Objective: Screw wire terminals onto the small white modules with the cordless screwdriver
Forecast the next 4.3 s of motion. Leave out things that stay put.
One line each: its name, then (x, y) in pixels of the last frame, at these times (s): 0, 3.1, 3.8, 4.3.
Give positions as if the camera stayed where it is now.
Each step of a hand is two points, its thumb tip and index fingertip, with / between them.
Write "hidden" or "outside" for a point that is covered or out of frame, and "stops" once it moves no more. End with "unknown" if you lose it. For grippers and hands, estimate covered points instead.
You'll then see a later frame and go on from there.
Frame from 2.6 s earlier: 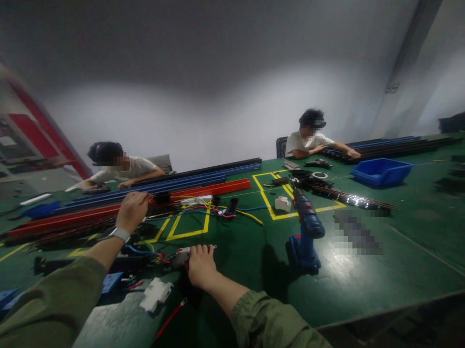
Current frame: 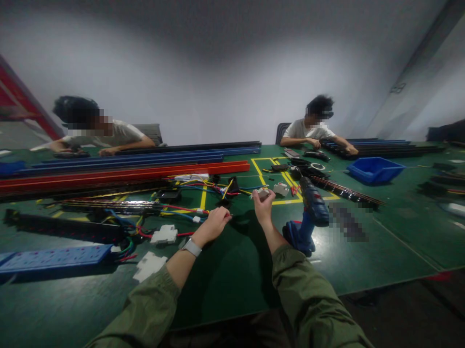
small white module: (262, 194) (242, 211) (241, 207) (241, 213)
copper strips with colored wires: (120, 206) (110, 211) (118, 211) (119, 211)
left hand: (231, 216)/(230, 217) (235, 214)/(237, 209) (235, 210)/(235, 207) (235, 216)/(234, 211)
right hand: (256, 192)/(267, 188) (186, 294)/(182, 268) (208, 276)/(201, 262) (220, 266)/(211, 259)

